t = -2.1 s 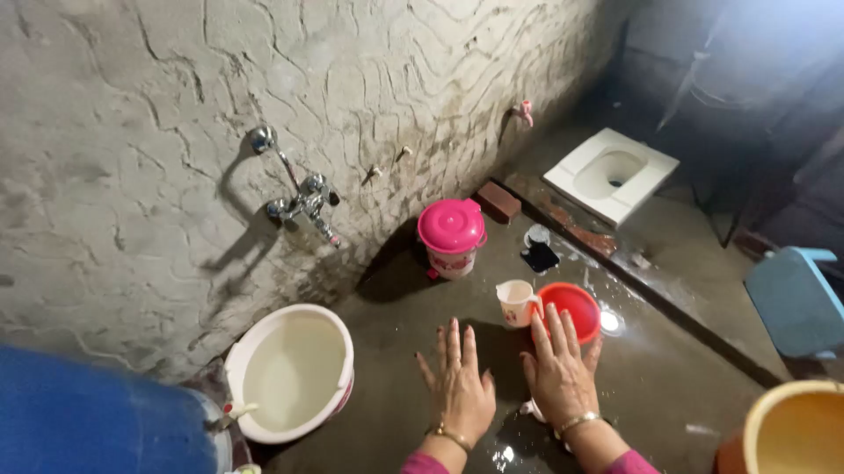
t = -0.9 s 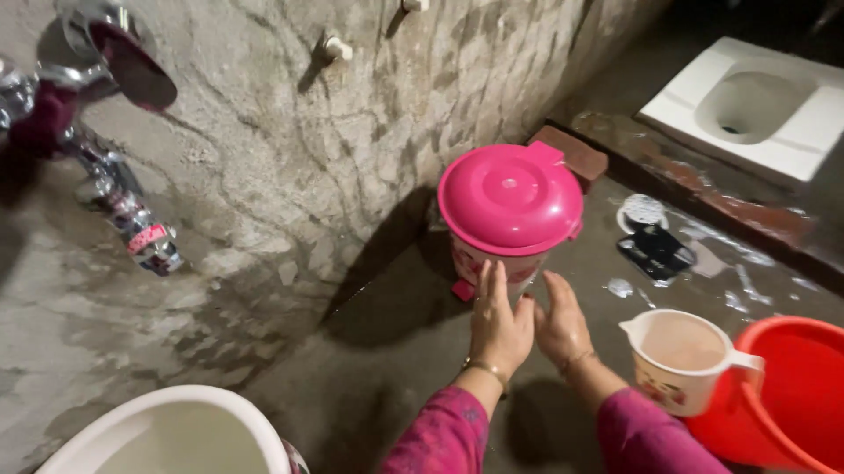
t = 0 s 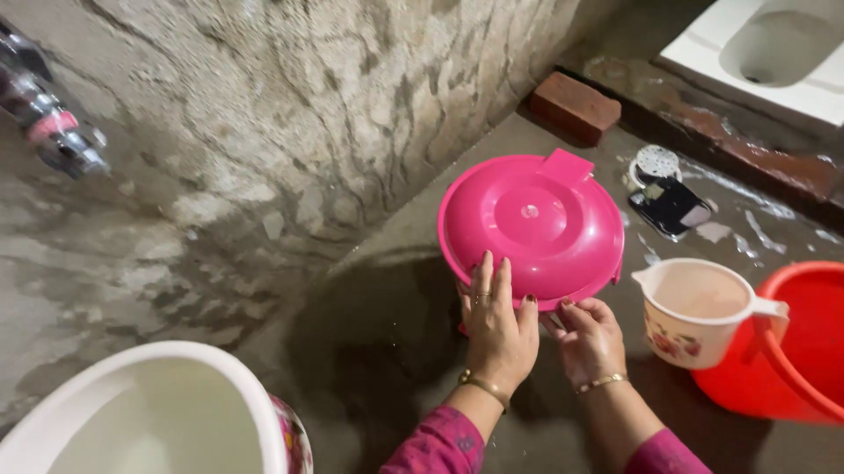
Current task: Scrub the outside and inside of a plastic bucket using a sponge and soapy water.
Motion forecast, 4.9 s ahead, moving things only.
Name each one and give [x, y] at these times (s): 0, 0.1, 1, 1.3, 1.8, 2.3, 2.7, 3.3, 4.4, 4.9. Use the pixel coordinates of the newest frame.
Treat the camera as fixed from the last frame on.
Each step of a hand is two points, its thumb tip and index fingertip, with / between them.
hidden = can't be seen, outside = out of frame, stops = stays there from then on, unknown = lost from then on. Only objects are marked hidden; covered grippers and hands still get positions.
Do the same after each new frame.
white floral pedal bin with pink lid: [530, 237] [537, 255] [583, 379] [583, 379] [583, 379] [583, 379] [583, 379] [583, 379] [610, 381] [625, 393]
yellow scrubbing sponge cloth: hidden hidden outside outside outside outside outside outside [571, 297] [567, 371]
plain pale pink mug: outside outside outside outside outside [725, 428] [805, 464] stops
left hand: [532, 300]/[503, 261] [539, 318]/[512, 276] outside outside outside outside outside outside [516, 328]/[507, 342] [486, 326]/[512, 334]
right hand: [569, 304]/[578, 300] [581, 318]/[588, 315] outside/[787, 460] outside outside outside outside outside/[840, 462] [557, 323]/[552, 300] [526, 409]/[514, 371]

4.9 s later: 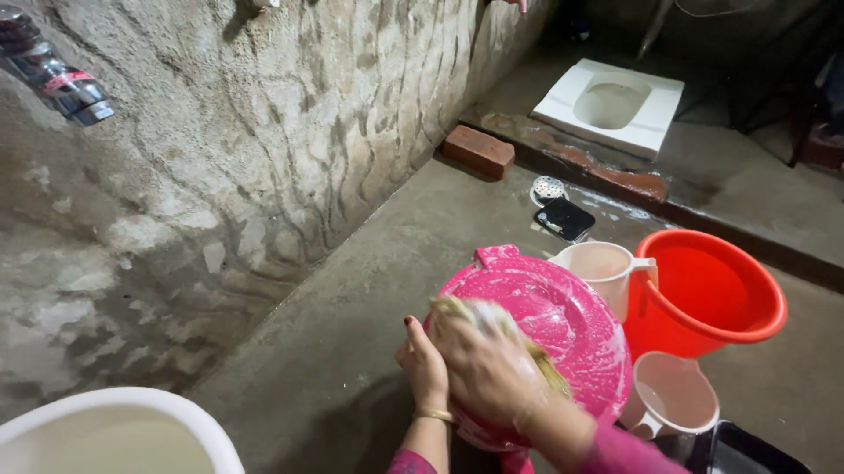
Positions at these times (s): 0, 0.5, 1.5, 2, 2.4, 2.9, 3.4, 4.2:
white floral pedal bin with pink lid: [530, 349] [529, 358] [517, 359] [505, 349] [517, 369] [510, 383] [507, 387] [487, 440]
yellow scrubbing sponge cloth: [475, 320] [505, 336] [588, 347] [571, 307] [590, 306] [543, 290] [569, 319] [528, 333]
left hand: [410, 317]/[436, 327] [431, 331]/[427, 326] [525, 391]/[508, 344] [584, 448]/[556, 346] [619, 466]/[556, 351] outside/[559, 365] outside/[557, 376] [538, 456]/[497, 392]
right hand: [449, 370]/[436, 341] [488, 391]/[480, 343] [600, 363]/[593, 327] [580, 343]/[563, 313] [590, 332]/[577, 312] [540, 317]/[525, 296] [561, 347]/[547, 322] [520, 342]/[510, 328]

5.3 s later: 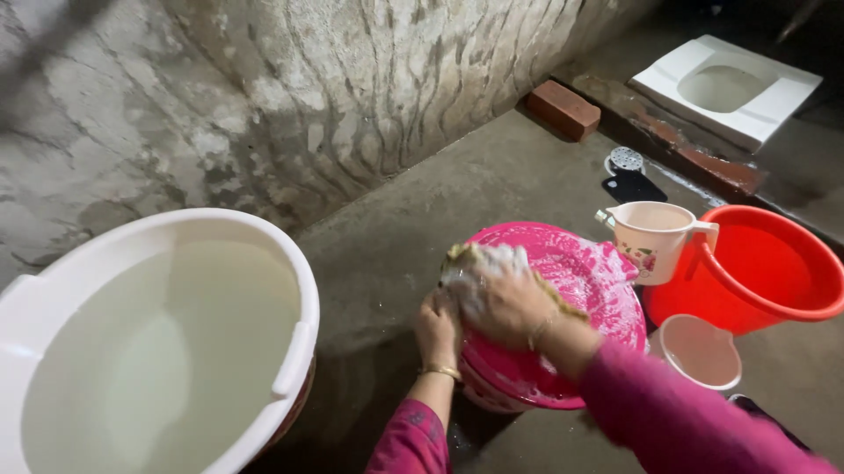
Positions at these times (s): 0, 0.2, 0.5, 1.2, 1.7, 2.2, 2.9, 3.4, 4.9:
white floral pedal bin with pink lid: [547, 316] [529, 314] [538, 314] [524, 301] [550, 291] [547, 260] [553, 309] [545, 317] [542, 333]
yellow scrubbing sponge cloth: [472, 263] [532, 227] [536, 290] [586, 347] [560, 232] [578, 249] [499, 275] [543, 265] [498, 269]
left hand: [442, 290]/[448, 296] [438, 287]/[443, 298] [436, 286]/[436, 292] [555, 409]/[551, 318] [487, 340]/[457, 291] [492, 258]/[460, 221] [486, 300]/[474, 293] [478, 305]/[469, 283] [472, 305]/[454, 280]
right hand: [461, 297]/[450, 278] [524, 249]/[521, 238] [518, 347]/[509, 297] [609, 277]/[607, 272] [552, 225]/[554, 230] [560, 282]/[552, 244] [492, 304]/[489, 278] [529, 268]/[535, 257] [485, 277]/[492, 260]

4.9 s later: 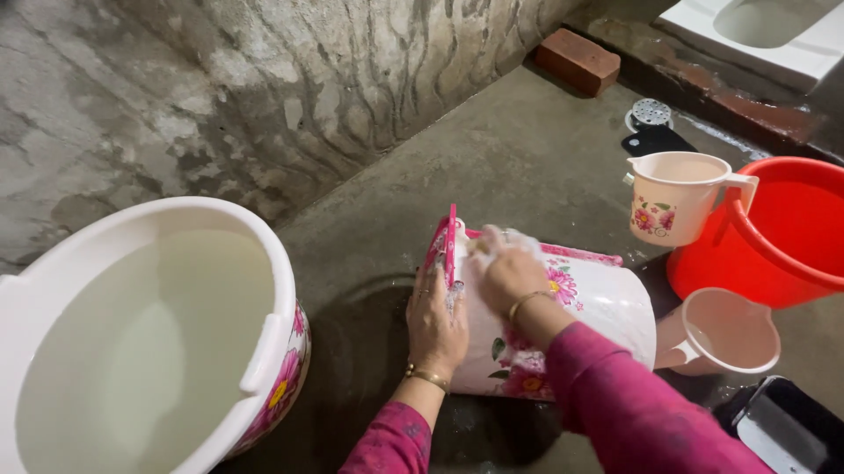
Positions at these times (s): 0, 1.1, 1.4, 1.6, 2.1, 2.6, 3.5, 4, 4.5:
white floral pedal bin with pink lid: [538, 316] [539, 316] [539, 316] [538, 317] [539, 315] [538, 315] [487, 277] [509, 310] [507, 325]
yellow scrubbing sponge cloth: [491, 245] [603, 291] [488, 256] [506, 320] [485, 249] [603, 296] [576, 247] [444, 280] [500, 262]
left hand: [460, 287]/[439, 261] [464, 294]/[438, 254] [468, 293]/[441, 258] [464, 294]/[439, 256] [469, 294]/[445, 254] [460, 306]/[444, 262] [419, 276]/[388, 237] [441, 287]/[399, 262] [421, 302]/[396, 272]
right hand: [475, 256]/[485, 235] [580, 317]/[585, 278] [469, 267]/[486, 241] [497, 359]/[498, 304] [468, 260]/[484, 229] [596, 266]/[609, 247] [577, 239]/[566, 215] [467, 326]/[479, 327] [490, 248]/[501, 235]

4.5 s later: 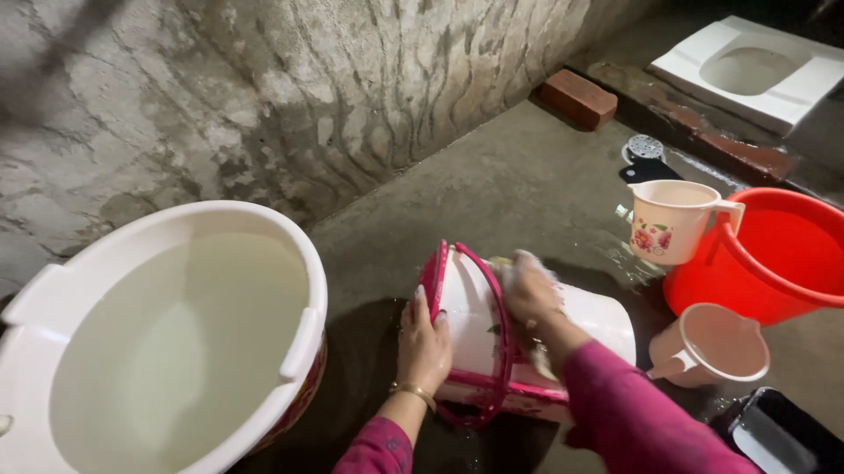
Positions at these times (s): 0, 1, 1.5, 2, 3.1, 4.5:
white floral pedal bin with pink lid: [521, 336] [527, 352] [524, 356] [522, 356] [520, 353] [537, 325]
yellow scrubbing sponge cloth: [512, 279] [524, 343] [478, 299] [522, 306] [544, 323] [613, 275]
left hand: [441, 310]/[417, 282] [456, 314]/[430, 277] [455, 311]/[428, 278] [456, 307]/[429, 274] [451, 310]/[426, 274] [482, 340]/[448, 281]
right hand: [503, 265]/[513, 254] [523, 386]/[512, 343] [458, 323]/[464, 285] [512, 290]/[524, 284] [539, 344]/[543, 308] [605, 289]/[611, 266]

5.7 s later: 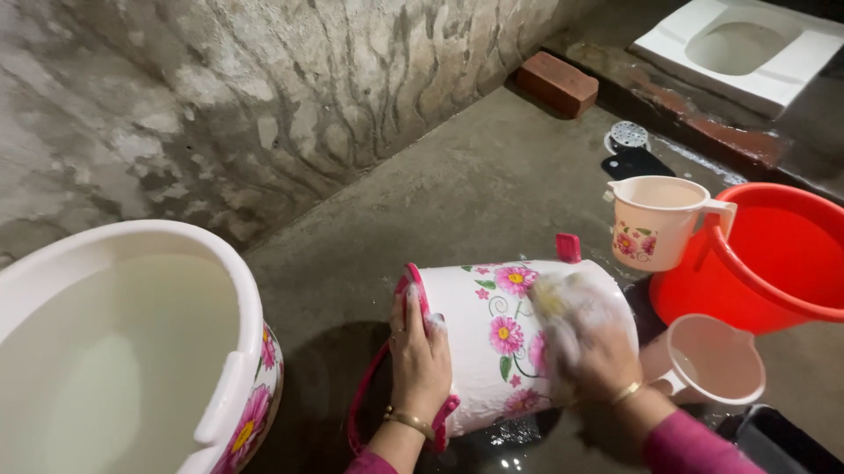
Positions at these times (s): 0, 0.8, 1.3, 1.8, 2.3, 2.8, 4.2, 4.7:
white floral pedal bin with pink lid: [512, 342] [510, 343] [512, 341] [513, 341] [516, 345] [513, 346] [515, 345] [500, 360]
yellow scrubbing sponge cloth: [554, 303] [509, 270] [556, 289] [516, 317] [449, 301] [493, 273] [518, 278] [567, 336]
left hand: [437, 320]/[409, 286] [435, 323]/[407, 288] [438, 327]/[407, 289] [435, 330]/[404, 288] [436, 329]/[404, 290] [434, 333]/[402, 291] [422, 339]/[414, 284] [417, 327]/[403, 286]
right hand: [558, 340]/[551, 313] [499, 268]/[509, 261] [553, 278]/[557, 259] [525, 344]/[516, 308] [454, 327]/[454, 291] [491, 276]/[500, 269] [506, 270]/[524, 271] [579, 330]/[587, 318]

